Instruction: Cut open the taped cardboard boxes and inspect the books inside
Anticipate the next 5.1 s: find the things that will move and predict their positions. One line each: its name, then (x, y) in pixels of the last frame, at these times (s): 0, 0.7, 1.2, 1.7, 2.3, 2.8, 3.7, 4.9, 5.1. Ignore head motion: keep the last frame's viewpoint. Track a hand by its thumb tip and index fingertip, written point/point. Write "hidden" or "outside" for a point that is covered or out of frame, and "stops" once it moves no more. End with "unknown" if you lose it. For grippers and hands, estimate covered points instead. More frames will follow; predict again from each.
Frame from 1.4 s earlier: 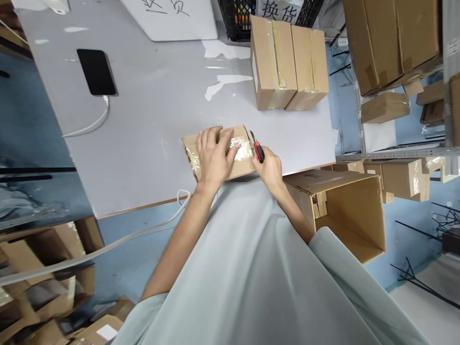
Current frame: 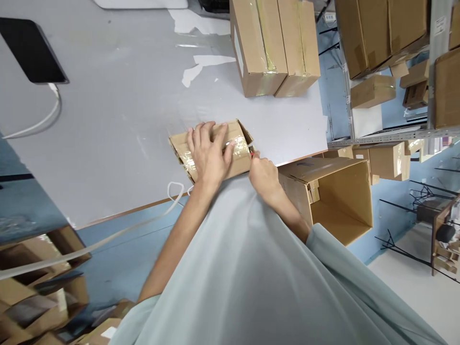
small taped cardboard box: (211, 151) (193, 151) (171, 157) (194, 142) (207, 139) (220, 149) (216, 147) (200, 162) (192, 169)
red and black utility knife: hidden (274, 136) (272, 147) stops
white foam sleeve: hidden hidden hidden hidden (218, 132) (218, 132) (219, 133) (221, 129) (218, 122)
left hand: (237, 142)/(229, 124) (193, 144)/(183, 125) (128, 162)/(133, 147) (157, 148)/(172, 148) (202, 178)/(200, 173) (222, 161)/(226, 156) (209, 132)/(213, 126) (194, 122)/(187, 123) (185, 118)/(178, 119)

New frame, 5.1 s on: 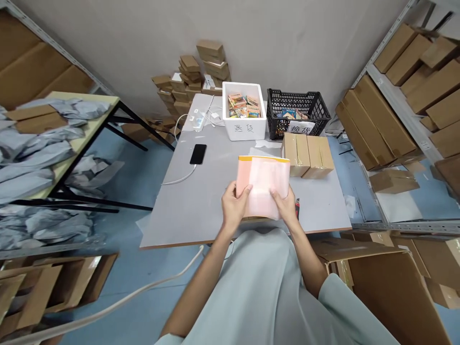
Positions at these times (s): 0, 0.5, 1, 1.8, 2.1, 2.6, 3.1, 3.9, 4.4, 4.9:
orange book: (263, 186) (265, 185) (267, 182) (266, 177) (269, 185) (255, 182) (245, 182) (219, 168) (185, 160) (204, 165)
white foam sleeve: (263, 190) (265, 191) (269, 191) (274, 187) (279, 197) (270, 190) (262, 187) (283, 181) (252, 218) (248, 203)
left hand: (250, 186)/(246, 187) (254, 189)/(242, 179) (257, 189)/(257, 182) (246, 178)/(244, 170) (263, 182)/(267, 178) (247, 180)/(252, 178) (235, 181)/(238, 179) (182, 168)/(175, 167) (149, 174)/(150, 172) (169, 173)/(163, 171)
right hand: (270, 190)/(275, 184) (273, 191)/(277, 185) (269, 193)/(273, 192) (282, 196)/(283, 193) (287, 202)/(282, 194) (290, 192)/(286, 190) (288, 182)/(284, 181) (310, 183)/(310, 183) (282, 201)/(270, 203) (253, 210)/(253, 214)

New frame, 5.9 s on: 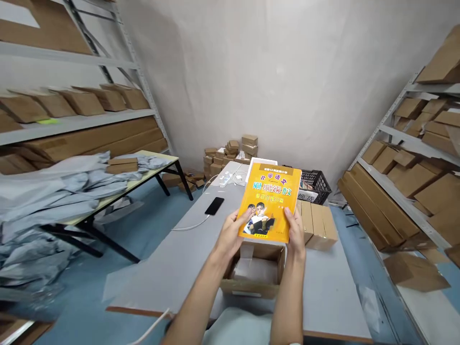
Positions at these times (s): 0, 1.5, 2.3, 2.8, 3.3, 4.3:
orange book: (270, 202) (265, 189) (265, 175) (254, 167) (271, 177) (265, 187)
left hand: (252, 209)/(255, 208) (250, 206)/(248, 203) (244, 192)/(242, 184) (246, 192)/(243, 190) (252, 199)/(245, 180) (267, 220)/(266, 198)
right hand: (285, 207)/(282, 199) (283, 205)/(288, 192) (278, 193)/(271, 188) (270, 189)/(277, 172) (280, 189)/(271, 182) (257, 197)/(255, 188)

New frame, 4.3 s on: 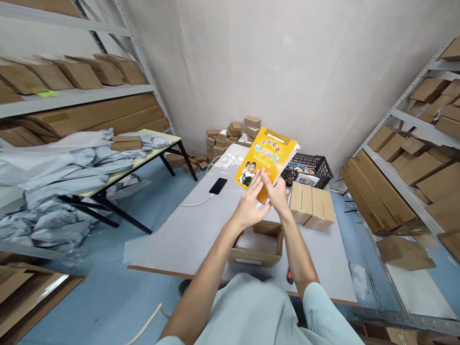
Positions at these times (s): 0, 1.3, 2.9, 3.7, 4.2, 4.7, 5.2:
small taped cardboard box: (257, 244) (257, 244) (184, 250) hidden hidden hidden hidden
orange book: (267, 164) (266, 218) (298, 168) stops
white foam sleeve: hidden hidden (208, 249) outside hidden hidden hidden
left hand: (268, 196)/(268, 175) (256, 210)/(257, 206) (156, 251)/(174, 254) unknown
right hand: (259, 174)/(257, 166) (280, 201)/(275, 204) (230, 239)/(233, 248) outside outside outside outside

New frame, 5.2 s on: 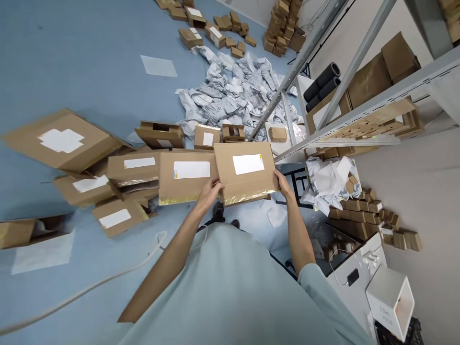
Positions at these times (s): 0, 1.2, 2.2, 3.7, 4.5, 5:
small taped cardboard box: (246, 172) (280, 213) hidden hidden hidden hidden
left hand: (223, 185)/(224, 179) (302, 245)/(298, 243) outside outside outside outside
right hand: (275, 170)/(270, 168) (324, 257)/(318, 236) outside outside outside outside

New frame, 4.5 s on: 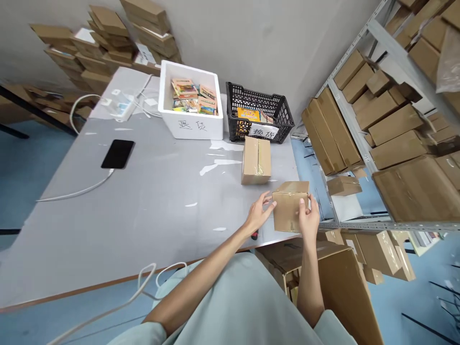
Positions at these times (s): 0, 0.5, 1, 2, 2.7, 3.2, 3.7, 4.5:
taped cardboard box with white label: (291, 206) (226, 210) (214, 211) (198, 210) (192, 208) (188, 216) (190, 211) (188, 215)
left hand: (274, 203)/(271, 191) (196, 197)/(201, 190) (162, 227)/(166, 216) (159, 229)/(158, 217) (153, 231)/(146, 216) (147, 234)/(148, 216) (146, 240)/(152, 225) (143, 234)/(150, 221)
right hand: (301, 199)/(308, 192) (182, 250)/(214, 225) unknown

